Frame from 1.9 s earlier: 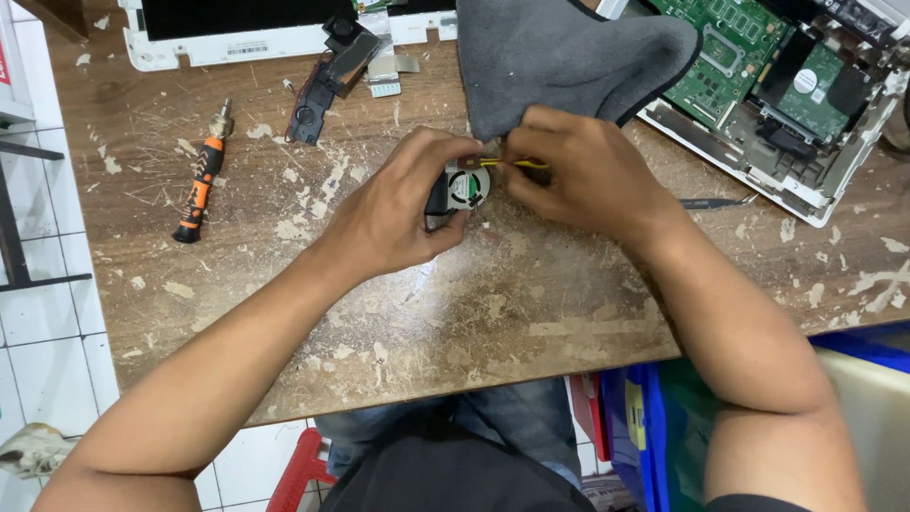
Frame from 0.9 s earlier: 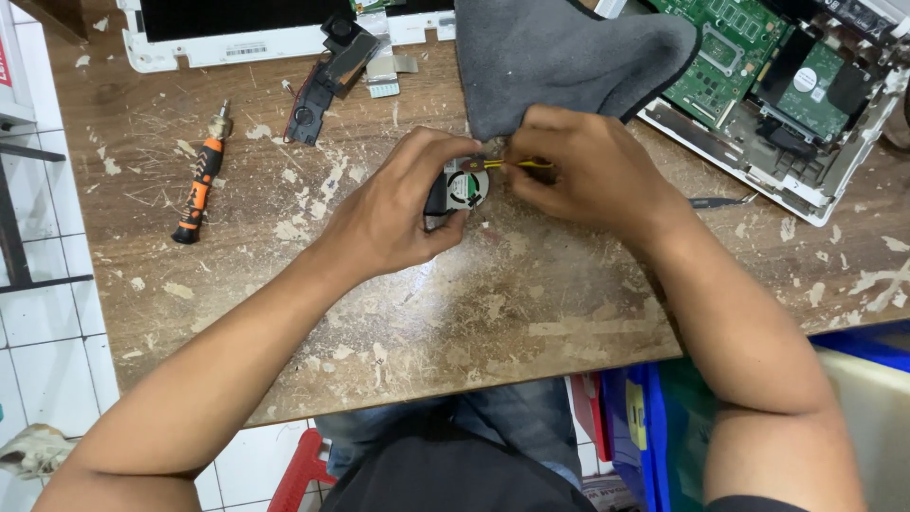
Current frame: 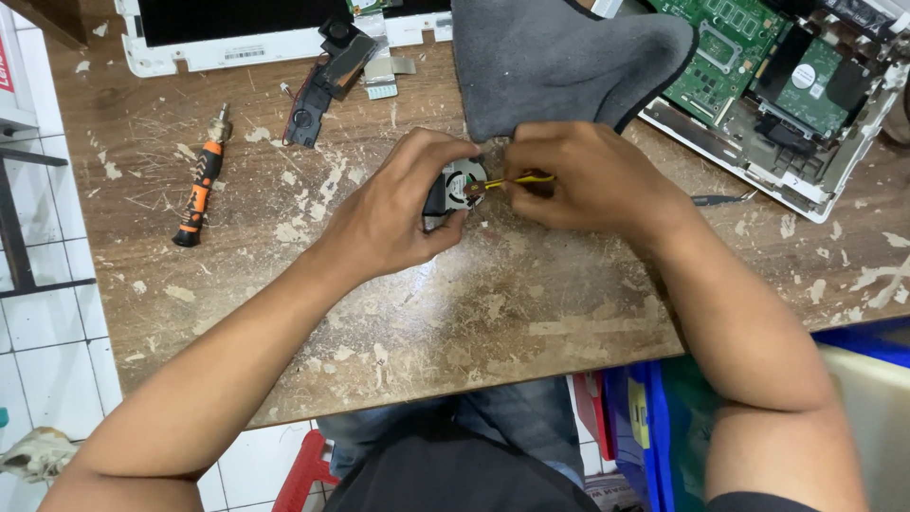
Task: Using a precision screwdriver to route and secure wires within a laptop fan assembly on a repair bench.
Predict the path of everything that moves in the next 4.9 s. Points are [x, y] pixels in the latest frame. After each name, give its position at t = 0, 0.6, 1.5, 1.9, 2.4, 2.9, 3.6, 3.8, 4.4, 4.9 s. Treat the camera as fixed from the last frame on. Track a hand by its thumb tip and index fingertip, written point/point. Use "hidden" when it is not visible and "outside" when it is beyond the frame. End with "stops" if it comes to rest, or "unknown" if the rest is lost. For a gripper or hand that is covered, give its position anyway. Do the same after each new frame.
small laptop cooling fan: [456, 189] [456, 188] [456, 186] [457, 183] [456, 185] [457, 184] [443, 168] stops
thin yellow-handled brush tool: [533, 179] [523, 190] [522, 190] [508, 199] [521, 191] [526, 187] [528, 173] [526, 183] [528, 189] [527, 198]
left hand: [457, 211]/[476, 152] [458, 212]/[476, 157] [464, 210]/[476, 154] [465, 212]/[475, 147] [461, 213]/[473, 150] [462, 213]/[474, 150] [455, 194]/[458, 176] [455, 194]/[456, 191] [451, 195]/[443, 202] [451, 195]/[446, 200]
right hand: [516, 192]/[509, 190] [510, 202]/[504, 202] [510, 201]/[500, 202] [490, 205]/[479, 203] [502, 202]/[502, 202] [508, 196]/[514, 198] [507, 182]/[518, 178] [503, 192]/[517, 187] [512, 201]/[512, 201] [516, 208]/[514, 206]

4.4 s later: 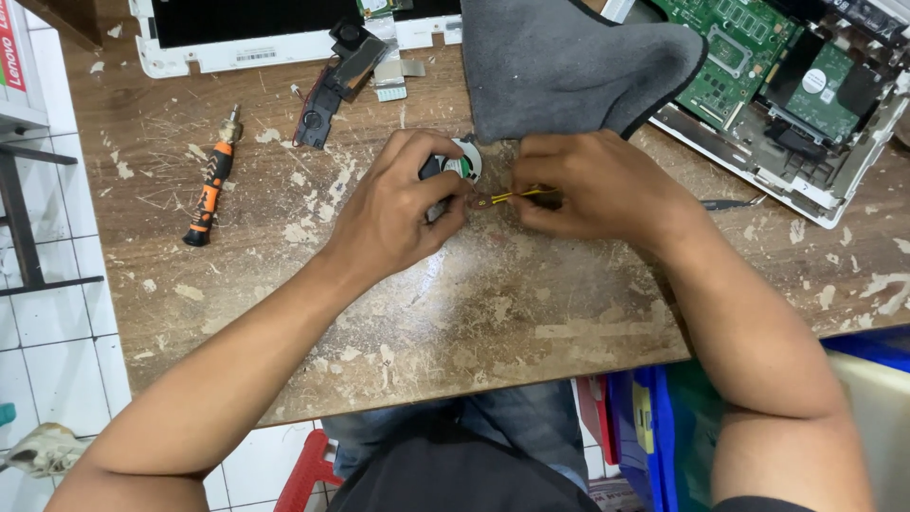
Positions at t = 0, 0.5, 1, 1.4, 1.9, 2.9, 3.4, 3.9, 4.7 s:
thin yellow-handled brush tool: [536, 192] [535, 201] [539, 195] [546, 173] [542, 181] [537, 187] [537, 185] [544, 192] [548, 196]
right hand: [520, 204]/[519, 204] [523, 211]/[522, 209] [526, 213]/[535, 198] [524, 183]/[540, 179] [519, 191]/[538, 184] [519, 198]/[523, 201] [520, 196]/[525, 196] [527, 204]/[529, 200] [531, 210]/[545, 207]

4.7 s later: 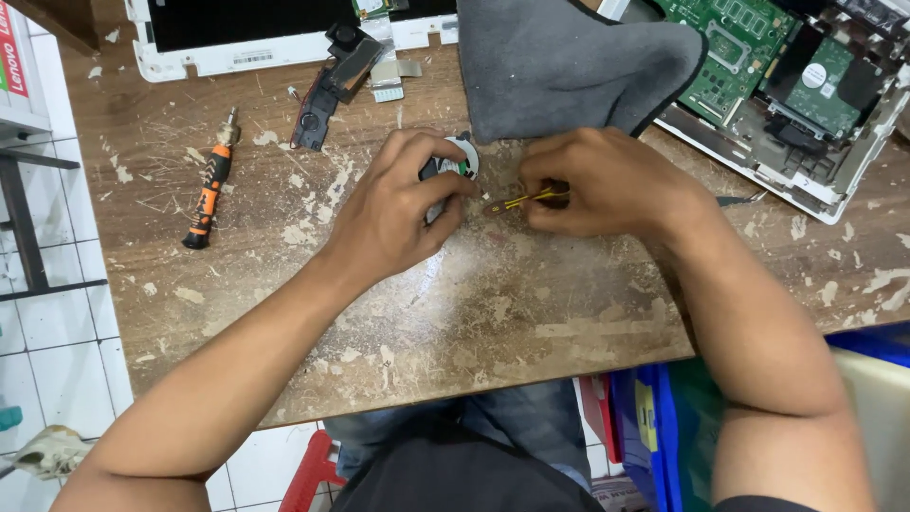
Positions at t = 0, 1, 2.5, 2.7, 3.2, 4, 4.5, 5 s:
small laptop cooling fan: [448, 168] [450, 175] [470, 174] [471, 174] [469, 182] [466, 178] stops
thin yellow-handled brush tool: [546, 195] [544, 193] [543, 192] [545, 193] [546, 195] [549, 195] [547, 191] [526, 198]
left hand: [456, 198]/[461, 197] [468, 200]/[458, 130] [437, 188]/[456, 211] [431, 187]/[453, 215] [429, 174]/[450, 211] [472, 217]/[484, 187] [434, 206]/[484, 184] [428, 201]/[478, 186]
right hand: [529, 210]/[543, 207] [526, 210]/[540, 205] [524, 208]/[539, 204] [527, 209]/[539, 207] [538, 213]/[535, 210] [537, 217]/[542, 209] [528, 206]/[537, 200] [507, 211]/[508, 203]

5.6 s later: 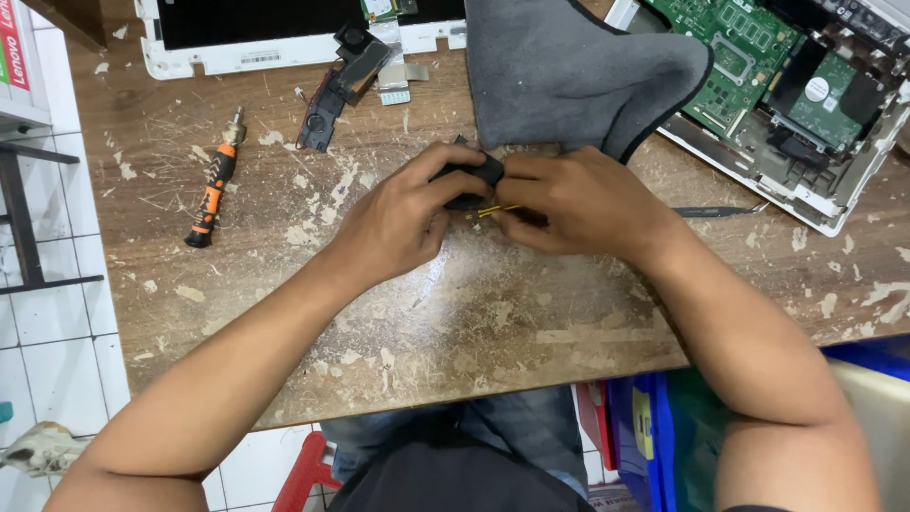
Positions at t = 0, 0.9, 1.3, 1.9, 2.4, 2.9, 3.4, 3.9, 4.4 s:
left hand: [438, 204]/[481, 197] [450, 203]/[483, 197] [446, 202]/[472, 215] [447, 202]/[464, 226] stops
right hand: [505, 216]/[504, 209] [511, 222]/[504, 221] [506, 221]/[506, 221] [514, 232]/[515, 234] [513, 224]/[512, 227] stops

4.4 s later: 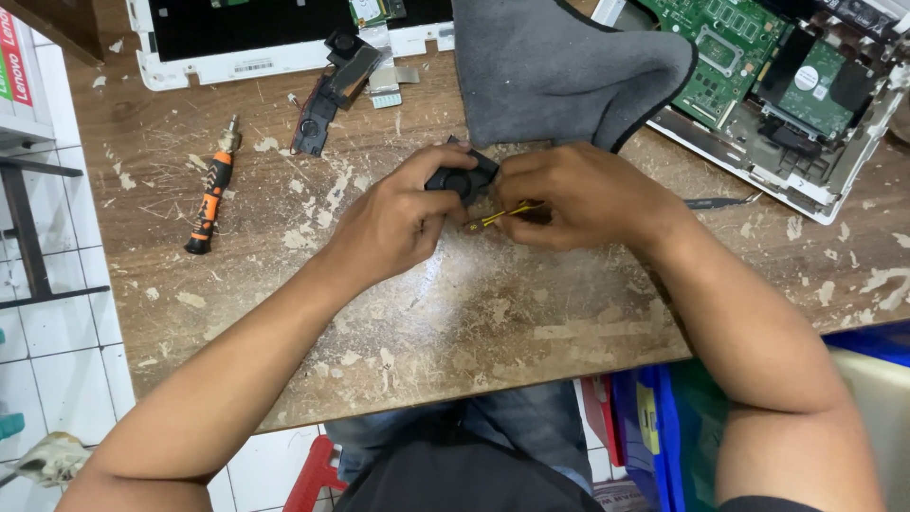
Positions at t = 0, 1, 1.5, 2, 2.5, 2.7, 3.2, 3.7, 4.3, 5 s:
thin yellow-handled brush tool: [525, 209] [549, 170] [532, 203] [524, 194] [513, 171] [514, 166] [528, 164] [522, 164] [506, 184] [514, 200]
left hand: [440, 203]/[456, 227] [473, 206]/[456, 149] [472, 216]/[465, 162] [470, 223]/[468, 164] [470, 224]/[469, 160] [469, 225]/[470, 159] [468, 224]/[470, 160] [467, 225]/[470, 158] [471, 225]/[469, 158] [476, 224]/[470, 160]
right hand: [506, 220]/[507, 223] [529, 169]/[532, 172] [516, 203]/[525, 205] [512, 196]/[496, 190] [505, 169]/[509, 174] [507, 164]/[514, 169] [516, 180]/[528, 166] [517, 169]/[516, 164] [498, 187]/[500, 186] [510, 206]/[505, 204]

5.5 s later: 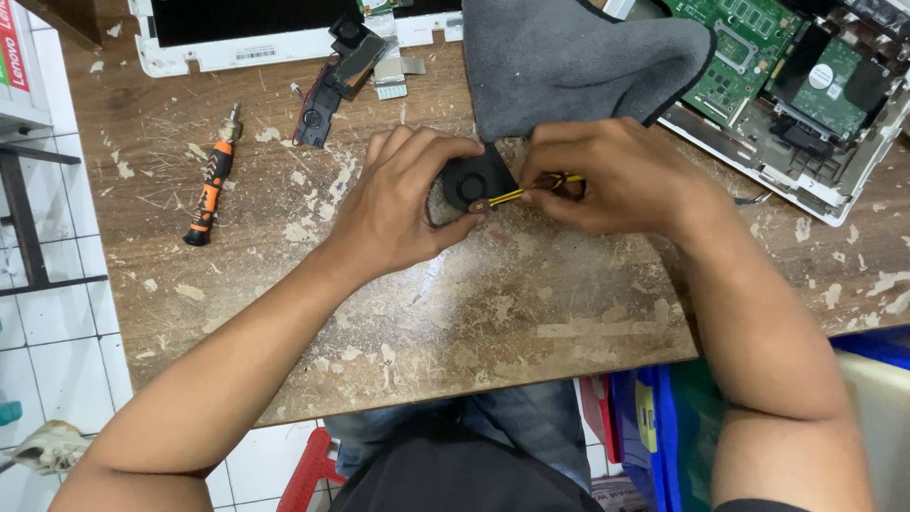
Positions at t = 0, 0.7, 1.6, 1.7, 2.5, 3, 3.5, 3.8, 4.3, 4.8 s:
thin yellow-handled brush tool: [536, 188] [543, 177] [521, 195] [518, 195] [524, 197] [532, 192] [538, 185] [540, 176] [520, 179] [530, 172]
right hand: [533, 195]/[529, 192] [550, 187]/[547, 184] [524, 204]/[524, 205] [517, 204]/[519, 204] [527, 205]/[527, 205] [536, 201]/[527, 195] [540, 194]/[537, 191] [543, 184]/[543, 181] [517, 187]/[521, 184] [528, 182]/[534, 178]

